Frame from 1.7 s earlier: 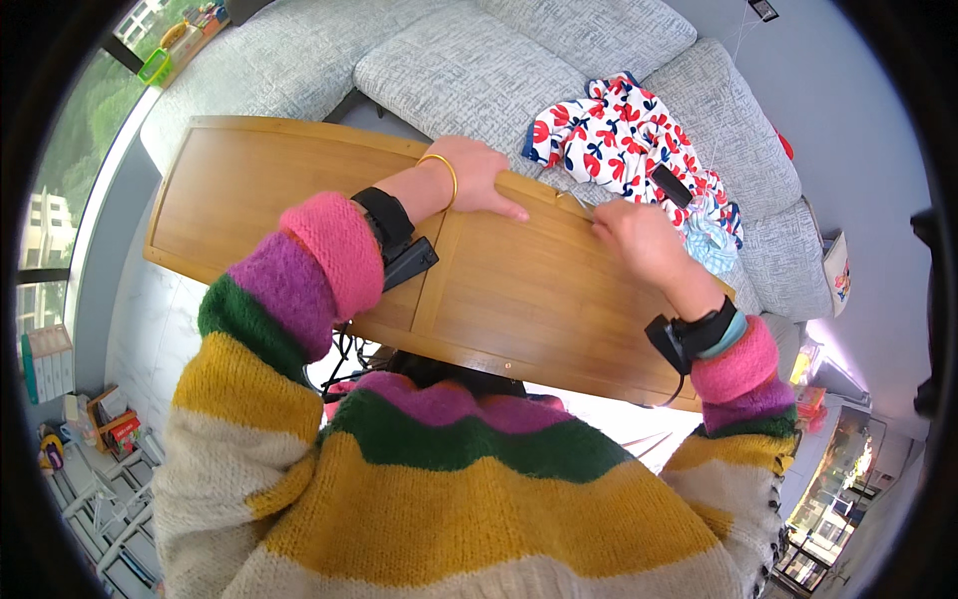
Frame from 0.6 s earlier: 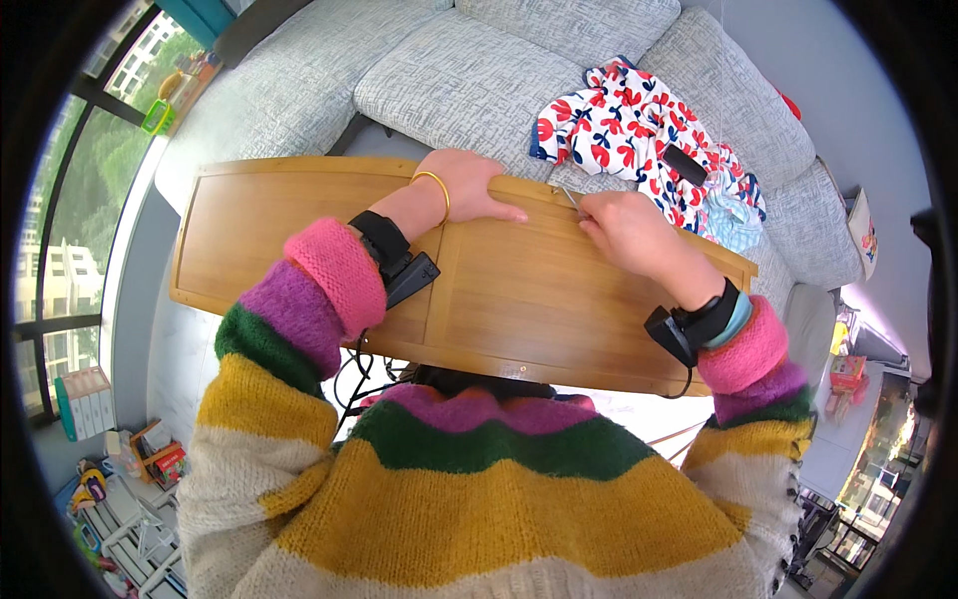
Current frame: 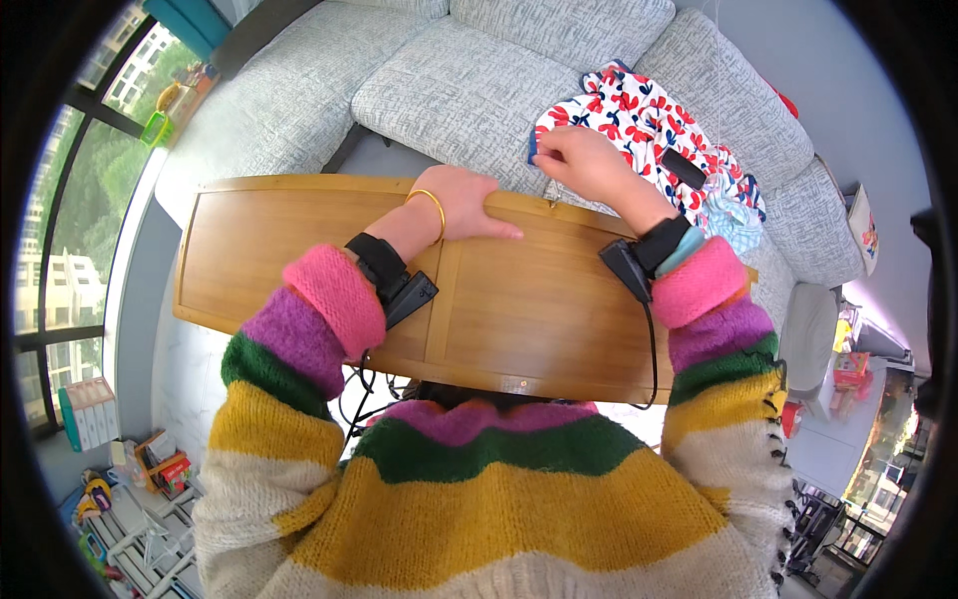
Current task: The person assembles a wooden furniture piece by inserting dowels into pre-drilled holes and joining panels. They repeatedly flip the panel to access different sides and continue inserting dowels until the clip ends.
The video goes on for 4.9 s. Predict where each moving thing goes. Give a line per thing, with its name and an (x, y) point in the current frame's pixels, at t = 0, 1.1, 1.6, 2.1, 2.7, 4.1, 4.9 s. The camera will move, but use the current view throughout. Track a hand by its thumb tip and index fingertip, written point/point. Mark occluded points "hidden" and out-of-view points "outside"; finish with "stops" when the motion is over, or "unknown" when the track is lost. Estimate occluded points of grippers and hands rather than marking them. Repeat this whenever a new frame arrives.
small metal hex key: (548, 183) (562, 178) (558, 213) (540, 182) (563, 210) (567, 220) (543, 177)
left hand: (516, 241)/(478, 203) (525, 238)/(483, 200) (520, 239)/(483, 199) (524, 241)/(484, 201) (522, 238)/(481, 199) (526, 214)/(485, 203) (521, 238)/(511, 157)
right hand: (537, 161)/(549, 162) (567, 164)/(573, 165) (569, 244)/(578, 235) (541, 159)/(545, 159) (574, 243)/(585, 237) (587, 251)/(590, 248) (535, 164)/(544, 158)

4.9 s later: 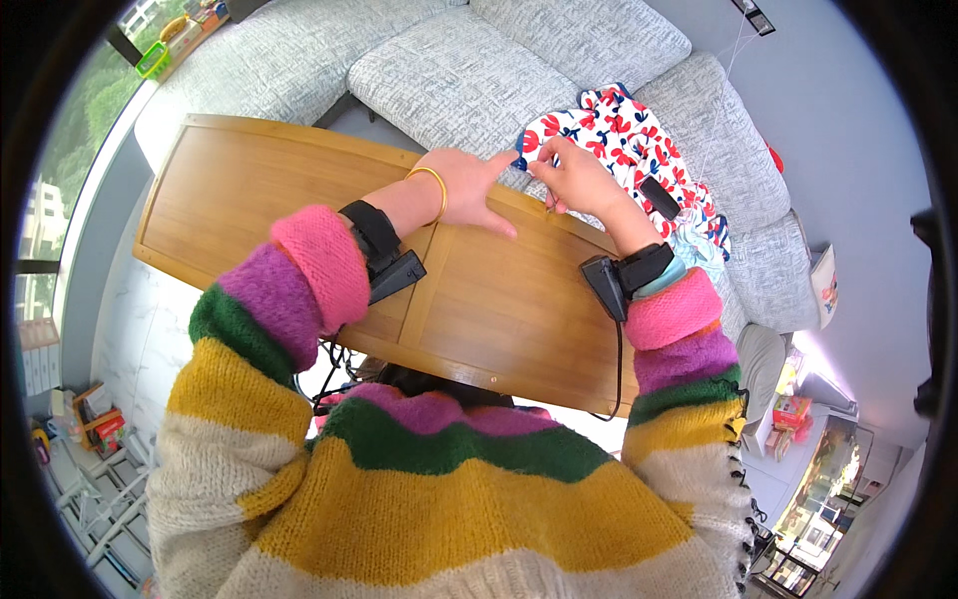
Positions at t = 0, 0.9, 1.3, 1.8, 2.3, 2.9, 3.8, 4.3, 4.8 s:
small metal hex key: (536, 180) (536, 180) (536, 180) (541, 180) (556, 204) (572, 230) (561, 227) hidden hidden
left hand: (505, 234)/(510, 154) (508, 231)/(498, 165) (508, 233)/(496, 168) (510, 230)/(491, 169) (513, 231)/(493, 175) (525, 226)/(504, 171) (525, 223)/(505, 164) (517, 208)/(518, 151) (263, 420)/(264, 398)
right hand: (531, 165)/(540, 161) (554, 209)/(540, 185) (552, 206)/(544, 175) (551, 206)/(567, 182) (551, 211)/(575, 218) (565, 222)/(574, 223) (560, 199)/(558, 217) (557, 204)/(561, 199) (616, 322)/(599, 327)

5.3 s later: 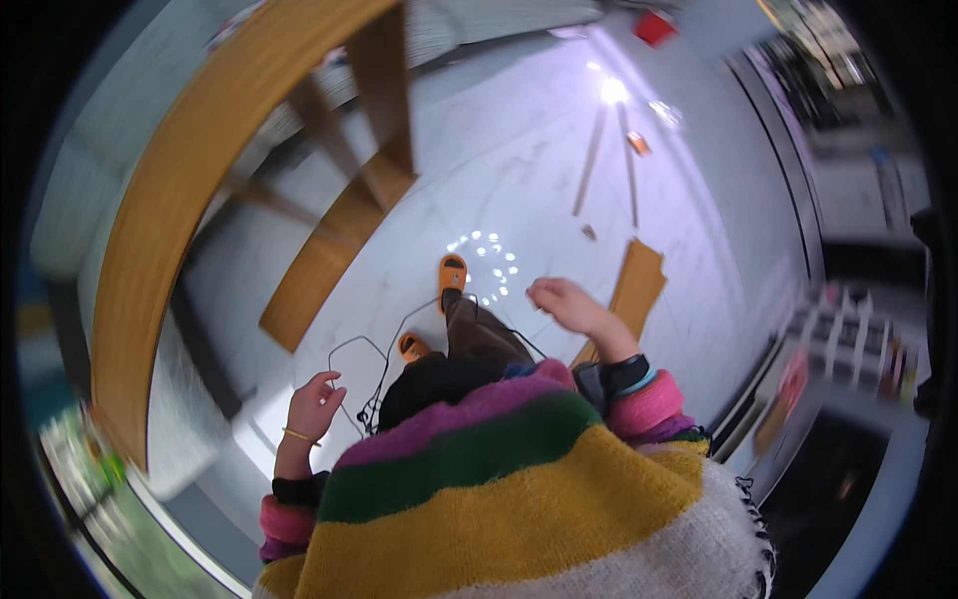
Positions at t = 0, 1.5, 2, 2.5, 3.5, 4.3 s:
wooden shelf panel: (629, 297) (629, 297) (610, 297) (616, 308) (455, 267) (376, 244)
left hand: (342, 392)/(337, 375) (580, 310)/(577, 306) (575, 293)/(573, 290) (629, 284)/(613, 285) (531, 338)/(529, 329) (393, 330)/(363, 300)
right hand: (530, 291)/(530, 301) (601, 372)/(603, 373) (614, 371)/(614, 372) (603, 381)/(606, 381) (552, 372)/(561, 334) (397, 349)/(403, 312)

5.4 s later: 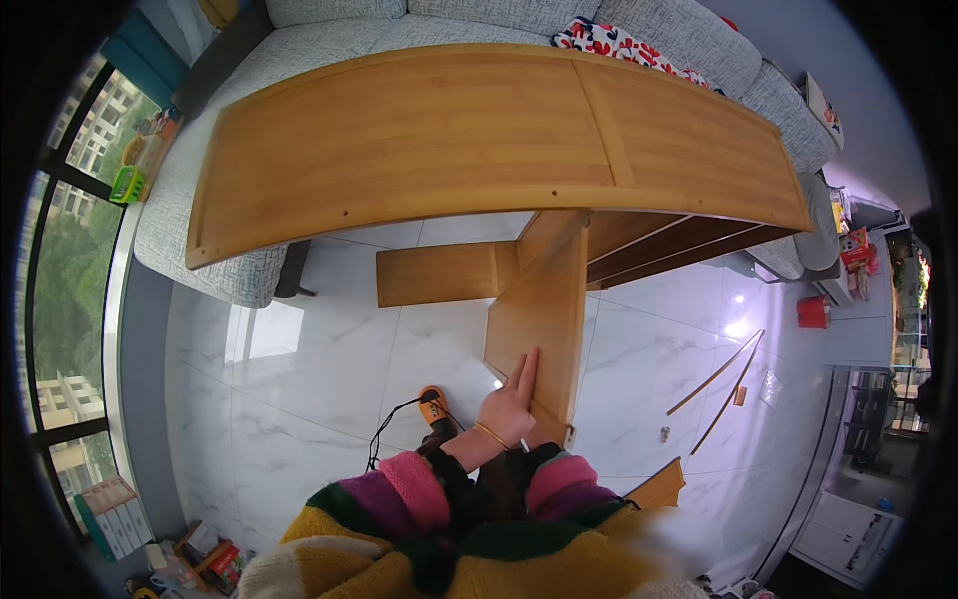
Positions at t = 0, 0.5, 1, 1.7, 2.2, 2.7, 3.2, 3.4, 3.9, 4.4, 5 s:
wooden shelf panel: (542, 319) (558, 281) (521, 238) (507, 242) (503, 233) (493, 226) (489, 237) (495, 235) (487, 235) stops
left hand: (526, 407)/(528, 348) (543, 357)/(548, 300) (538, 274)/(531, 218) (542, 262)/(546, 220) (539, 246)/(548, 201) (532, 237)/(541, 194) (515, 247)/(502, 220) (510, 259)/(479, 219) (394, 381)/(382, 402) (646, 380)/(655, 374) (760, 308)/(763, 303)
right hand: (552, 460)/(576, 441) (582, 470)/(603, 445) (525, 358)/(545, 327) (494, 306)/(514, 279) (497, 299)/(516, 272) (497, 295)/(516, 270) (480, 276)/(500, 254) (480, 272)/(500, 251) (620, 435)/(616, 448) (712, 462)/(701, 471) (800, 366)/(796, 368)

